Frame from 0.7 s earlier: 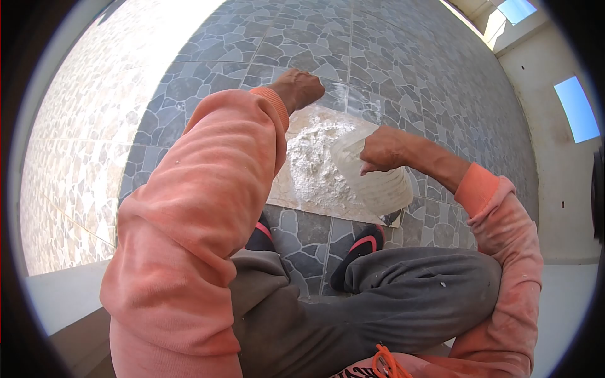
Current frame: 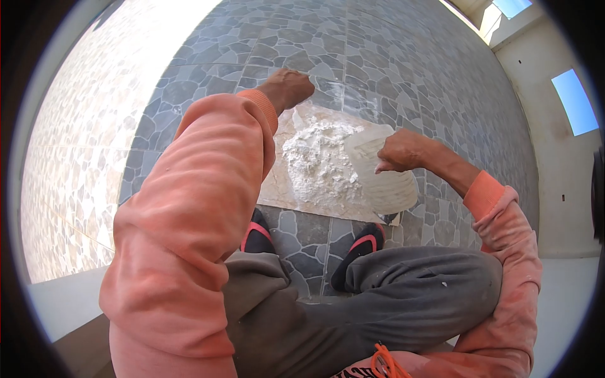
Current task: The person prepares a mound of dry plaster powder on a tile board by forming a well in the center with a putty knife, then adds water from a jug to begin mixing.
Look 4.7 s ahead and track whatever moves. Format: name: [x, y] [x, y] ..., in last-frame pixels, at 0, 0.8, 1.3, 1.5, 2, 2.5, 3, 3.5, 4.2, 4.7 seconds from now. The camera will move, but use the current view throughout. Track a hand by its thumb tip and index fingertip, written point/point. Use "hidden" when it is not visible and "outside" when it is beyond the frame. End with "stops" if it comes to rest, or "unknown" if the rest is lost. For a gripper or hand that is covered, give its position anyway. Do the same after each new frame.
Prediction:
translucent plastic water jug: [382, 170] [400, 185] [404, 189] [405, 191] [405, 194] [404, 194] [405, 194] [417, 192] [420, 197] [419, 192]
right hand: [377, 172]/[394, 161] [395, 186]/[408, 176] [399, 192]/[412, 182] [401, 195]/[412, 185] [401, 200]/[413, 189] [399, 201]/[410, 189] [401, 200]/[412, 189] [415, 197]/[427, 187] [416, 201]/[428, 191] [416, 194]/[428, 184]

